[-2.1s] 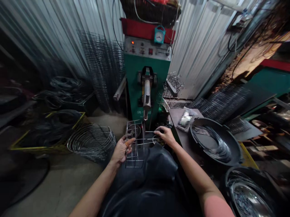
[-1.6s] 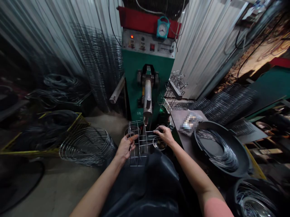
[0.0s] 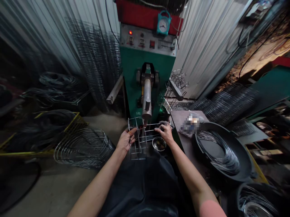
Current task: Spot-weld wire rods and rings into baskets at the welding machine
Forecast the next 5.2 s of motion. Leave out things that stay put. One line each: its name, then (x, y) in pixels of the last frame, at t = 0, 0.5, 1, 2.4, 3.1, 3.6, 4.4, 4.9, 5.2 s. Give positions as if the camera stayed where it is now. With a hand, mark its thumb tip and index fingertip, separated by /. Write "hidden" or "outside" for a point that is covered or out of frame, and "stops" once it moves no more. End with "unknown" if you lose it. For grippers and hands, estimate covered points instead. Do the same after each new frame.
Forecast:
round wire basket with handles: (139, 138) (139, 136) (140, 136) outside (139, 197) (141, 189) (142, 184) (141, 185) (140, 183)
left hand: (137, 130)/(133, 130) (138, 128)/(132, 128) (138, 126)/(133, 127) (121, 174)/(127, 149) (133, 142)/(135, 138) (136, 138)/(142, 131) (137, 130)/(141, 126) stops
right hand: (155, 127)/(158, 131) (155, 126)/(158, 129) (154, 124)/(158, 127) (144, 152)/(143, 147) (154, 139)/(151, 139) (155, 137)/(150, 133) (152, 130)/(149, 129) stops

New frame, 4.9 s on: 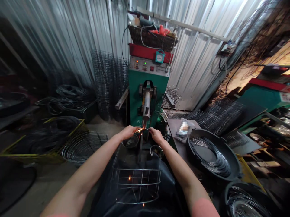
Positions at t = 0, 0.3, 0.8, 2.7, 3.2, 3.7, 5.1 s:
round wire basket with handles: (138, 178) (137, 177) (136, 177) hidden (129, 172) (130, 165) (127, 149)
right hand: (150, 131)/(147, 131) (150, 131)/(148, 131) (152, 133)/(152, 137) unknown

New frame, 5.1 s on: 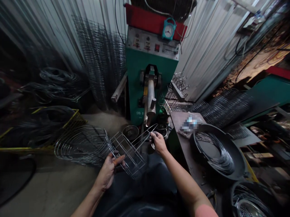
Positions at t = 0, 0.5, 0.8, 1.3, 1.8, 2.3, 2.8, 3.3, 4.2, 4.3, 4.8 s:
round wire basket with handles: (129, 152) (130, 148) (131, 148) (126, 143) (135, 173) (148, 176) (132, 167) (132, 166) (126, 166) (127, 164) (129, 160)
left hand: (125, 157)/(119, 153) (126, 150)/(119, 147) (125, 149)/(119, 146) (122, 141)/(117, 139) (128, 199)/(128, 170) (133, 215)/(138, 204) (128, 180)/(122, 170) (128, 175)/(122, 167) (123, 178)/(118, 169) (124, 177)/(119, 167) (124, 169)/(120, 160)
right hand: (151, 132)/(151, 136) (151, 127)/(151, 130) (152, 125)/(152, 124) (151, 127)/(151, 124) (152, 182)/(145, 184) (170, 159)/(159, 164) outside outside (154, 145)/(155, 150) (154, 144)/(154, 150) (153, 139)/(152, 144)

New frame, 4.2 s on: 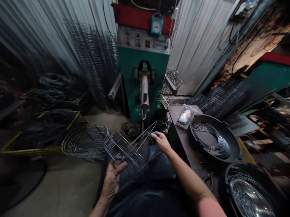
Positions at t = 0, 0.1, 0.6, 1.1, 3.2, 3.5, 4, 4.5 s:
round wire basket with handles: (126, 153) (127, 152) (128, 149) (128, 142) hidden hidden hidden hidden
round wire basket: hidden hidden hidden hidden hidden hidden (71, 147) (76, 140)
left hand: (124, 163)/(119, 157) (124, 162)/(120, 155) (124, 156)/(121, 150) (124, 147)/(121, 144) unknown
right hand: (151, 134)/(152, 139) (150, 133)/(151, 138) (149, 129)/(149, 134) (147, 122)/(147, 126) unknown

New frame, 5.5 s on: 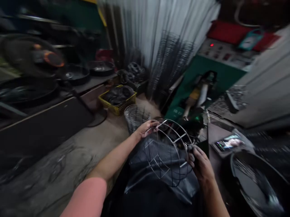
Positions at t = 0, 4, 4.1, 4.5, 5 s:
round wire basket: (168, 152) hidden (184, 149) (190, 151) (184, 145)
U-shaped wire rods: hidden hidden hidden outside (260, 175)
right hand: (195, 149)/(190, 149) outside outside outside outside/(287, 185)

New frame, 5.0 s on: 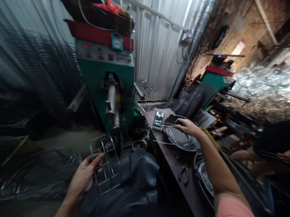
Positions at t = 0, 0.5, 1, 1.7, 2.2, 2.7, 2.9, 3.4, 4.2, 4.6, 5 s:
round wire basket: (105, 164) (105, 156) (102, 150) (103, 143) (105, 141) (105, 140) (105, 138) (105, 138) (105, 135) (105, 135) (107, 150)
U-shaped wire rods: (167, 131) (139, 144) (124, 137) (123, 132) (123, 130) (132, 130) (131, 129) (124, 128) (124, 126) (123, 125) (127, 134)
left hand: (105, 156)/(103, 155) (105, 149)/(103, 148) (103, 142)/(102, 143) (105, 134)/(104, 135) (106, 130)/(105, 132) (106, 129)/(105, 131) (106, 130)/(104, 132) (106, 130)/(104, 132) (106, 125)/(104, 128) (106, 125)/(103, 127) (100, 139)/(103, 141)
right hand: (175, 125)/(176, 126) (148, 131)/(147, 132) (133, 130)/(132, 132) (131, 126)/(131, 128) (131, 124)/(130, 125) (146, 127)/(145, 126) (143, 133)/(142, 133) (127, 129)/(126, 130) (126, 125)/(125, 125) (126, 124)/(125, 123) (115, 156)/(112, 157)

